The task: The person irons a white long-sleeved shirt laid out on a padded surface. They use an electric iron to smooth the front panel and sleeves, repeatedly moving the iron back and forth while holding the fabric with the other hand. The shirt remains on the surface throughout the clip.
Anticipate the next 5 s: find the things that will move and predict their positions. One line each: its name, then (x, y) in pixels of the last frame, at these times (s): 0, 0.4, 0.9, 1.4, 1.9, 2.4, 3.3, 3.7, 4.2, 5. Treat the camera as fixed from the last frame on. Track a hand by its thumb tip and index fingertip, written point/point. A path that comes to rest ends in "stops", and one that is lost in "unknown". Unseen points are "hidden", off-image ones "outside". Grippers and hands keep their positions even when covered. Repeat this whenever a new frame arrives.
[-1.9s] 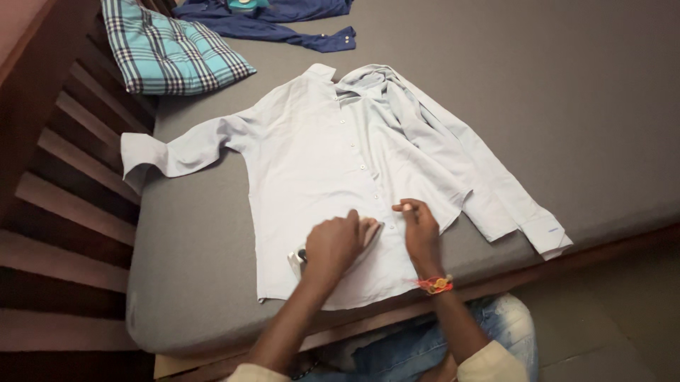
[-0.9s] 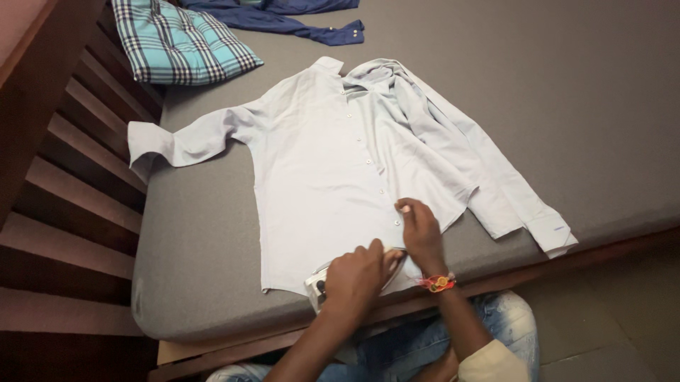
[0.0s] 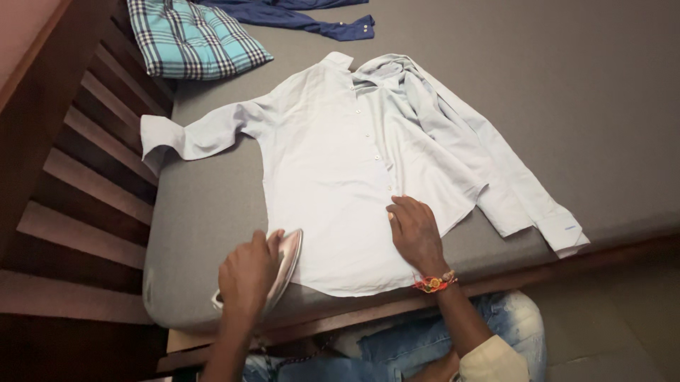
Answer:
corded electric iron: (263, 276) (270, 208) (287, 191) (306, 205) (320, 231) (340, 269) (311, 230) (272, 212) (287, 203) (356, 204)
left hand: (278, 235)/(262, 251) (295, 172)/(277, 184) (312, 158)/(296, 173) (335, 177)/(315, 189) (353, 207)/(330, 218) (380, 252)/(354, 259) (336, 194)/(316, 209) (286, 165)/(271, 185) (305, 161)/(290, 178) (387, 173)/(367, 183)
right hand: (391, 216)/(390, 210) (387, 218)/(386, 212) (388, 218)/(388, 211) (392, 221)/(391, 210) (408, 211)/(406, 206) (412, 209)/(409, 206) (395, 218)/(396, 213) stops

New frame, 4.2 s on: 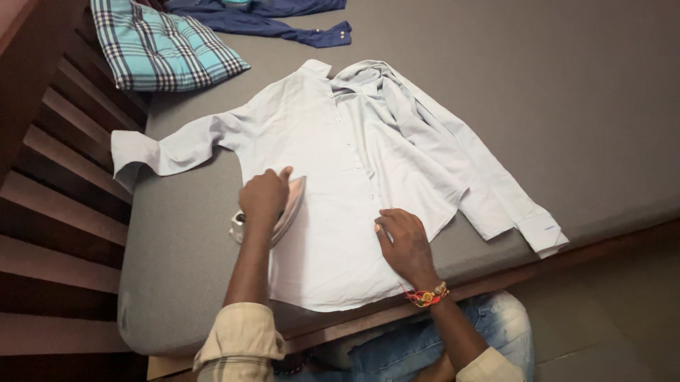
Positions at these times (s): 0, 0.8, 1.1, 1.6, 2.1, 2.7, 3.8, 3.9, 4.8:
corded electric iron: (271, 211) (342, 209) (336, 210) (284, 191) (265, 192) (280, 239) (318, 284) (328, 283) (373, 283)
white long-sleeved shirt: (355, 174) (355, 174) (355, 174) (355, 174) (355, 174) (355, 174) (355, 174) (355, 174) (370, 173)
left hand: (288, 168)/(272, 186) (371, 176)/(351, 187) (361, 169)/(343, 182) (299, 140)/(283, 157) (280, 146)/(265, 163) (309, 209)/(288, 221) (356, 262)/(329, 270) (367, 263)/(340, 270) (419, 253)/(389, 263)
right hand: (378, 228)/(378, 222) (382, 225)/(382, 220) (383, 224)/(383, 220) (390, 220)/(390, 215) (390, 220)/(390, 215) (391, 223)/(391, 218) (398, 221)/(397, 215) (408, 221)/(406, 217) (423, 278)/(436, 279)

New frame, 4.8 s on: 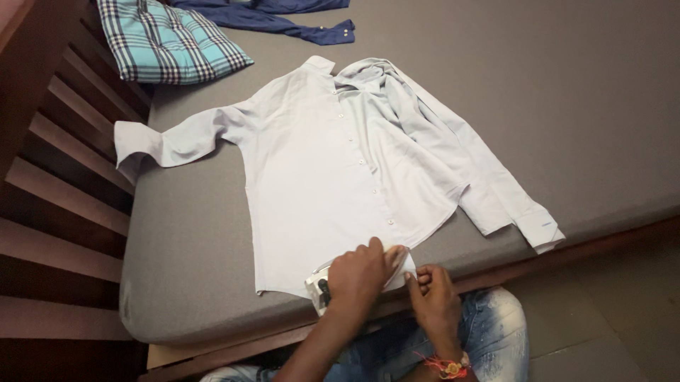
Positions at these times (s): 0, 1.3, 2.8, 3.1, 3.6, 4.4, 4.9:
corded electric iron: (356, 278) (324, 281) (383, 279) (317, 256) (279, 237) (275, 236) (265, 236)
left hand: (402, 250)/(373, 259) (361, 254)/(337, 264) (436, 269)/(408, 272) (352, 226)/(326, 234) (286, 207)/(275, 192) (282, 209)/(273, 193) (266, 202)/(252, 194)
right hand: (407, 275)/(420, 276) (416, 280)/(423, 272) (459, 276)/(459, 273) (453, 274)/(453, 273) (453, 271)/(454, 268) (569, 167)/(573, 170) (445, 61)/(449, 50)

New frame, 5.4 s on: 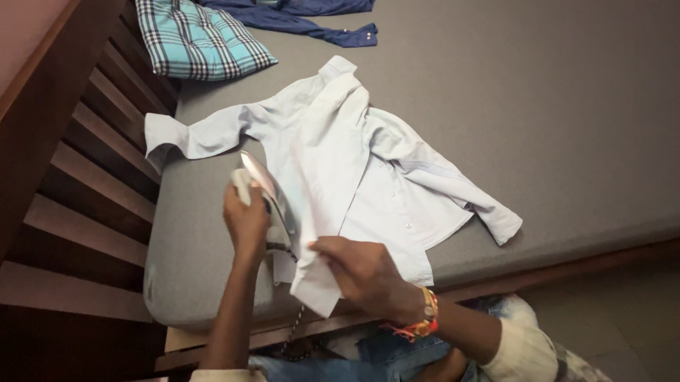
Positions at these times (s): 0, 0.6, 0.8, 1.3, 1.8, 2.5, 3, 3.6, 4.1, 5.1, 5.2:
corded electric iron: (262, 202) (244, 212) (229, 227) (151, 246) (184, 235) (315, 188) (325, 190) (307, 238) (299, 246) (339, 181) (342, 182)
white long-sleeved shirt: (358, 175) (360, 173) (358, 177) (358, 177) (359, 181) (349, 183) stops
left hand: (256, 189)/(245, 185) (259, 224)/(226, 205) (227, 231)/(196, 218) (157, 269)/(111, 265) (190, 254)/(134, 240) (311, 175)/(310, 159) (304, 257)/(280, 243) (255, 324)/(247, 325) (238, 326)/(241, 333) (231, 281)/(209, 282) (248, 236)/(232, 233)
right hand: (321, 262)/(315, 247) (347, 320)/(328, 298) (335, 296)/(333, 257) (259, 308)/(243, 291) (284, 232)/(259, 254) (334, 203)/(336, 179) (327, 180)/(325, 164) (315, 226)/(298, 210) (303, 231)/(291, 217) (338, 167)/(341, 152) (340, 168)/(345, 152)

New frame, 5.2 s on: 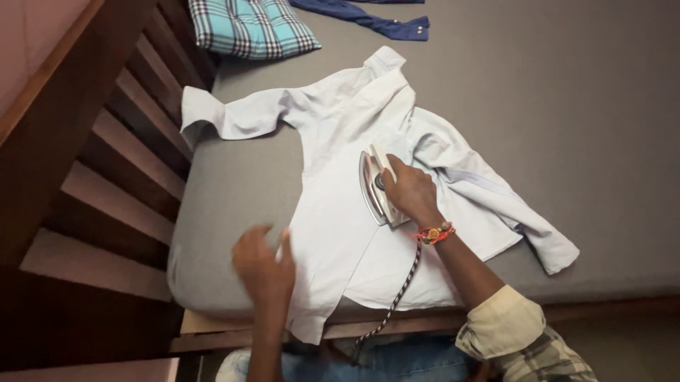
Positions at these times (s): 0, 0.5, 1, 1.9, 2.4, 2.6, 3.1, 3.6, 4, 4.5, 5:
corded electric iron: (382, 187) (377, 162) (363, 138) (359, 152) (358, 135) (356, 134) (381, 151) (391, 157) (366, 194) (346, 243) (373, 184)
white long-sleeved shirt: (389, 186) (386, 179) (381, 167) (382, 178) stops
left hand: (286, 232)/(269, 227) (346, 133)/(340, 114) (329, 118)/(326, 119) (324, 164)/(314, 145) (323, 182)/(320, 163) (316, 193)/(320, 178) (309, 193)/(312, 177) (304, 195)/(304, 181) (301, 204)/(304, 189) stops
right hand: (384, 171)/(389, 156) (378, 146)/(382, 129) (361, 122)/(366, 108) (356, 136)/(355, 121) (357, 116)/(360, 103) (355, 115)/(360, 102) (380, 134)/(382, 119) (390, 138)/(391, 125) (364, 178)/(361, 161) (348, 229)/(338, 208) (373, 168)/(371, 152)

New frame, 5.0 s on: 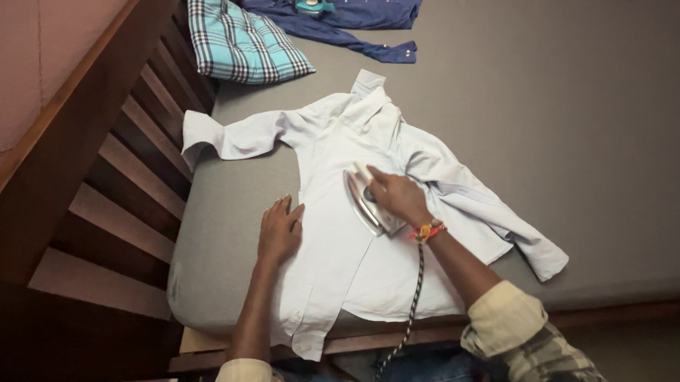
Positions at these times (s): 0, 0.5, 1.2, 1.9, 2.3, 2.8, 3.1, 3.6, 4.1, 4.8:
corded electric iron: (371, 199) (376, 191) (361, 266) (371, 217) (394, 188) (384, 219) (379, 245) (367, 207) (361, 163) (346, 228)
left hand: (298, 222)/(302, 206) (305, 219)/(301, 205) (298, 220)/(293, 205) (321, 233)/(306, 214) (321, 232)/(304, 213) (319, 233)/(303, 213) (331, 239)/(318, 219) (357, 262)/(343, 236) (362, 265)/(354, 238) (333, 251)/(311, 228)
right hand: (370, 184)/(368, 169) (371, 175)/(373, 161) (358, 254)/(353, 232) (367, 202)/(369, 182) (393, 166)/(399, 156) (381, 206)/(377, 184) (376, 228)/(373, 207) (361, 187)/(365, 181) (352, 140)/(358, 137) (338, 213)/(331, 193)

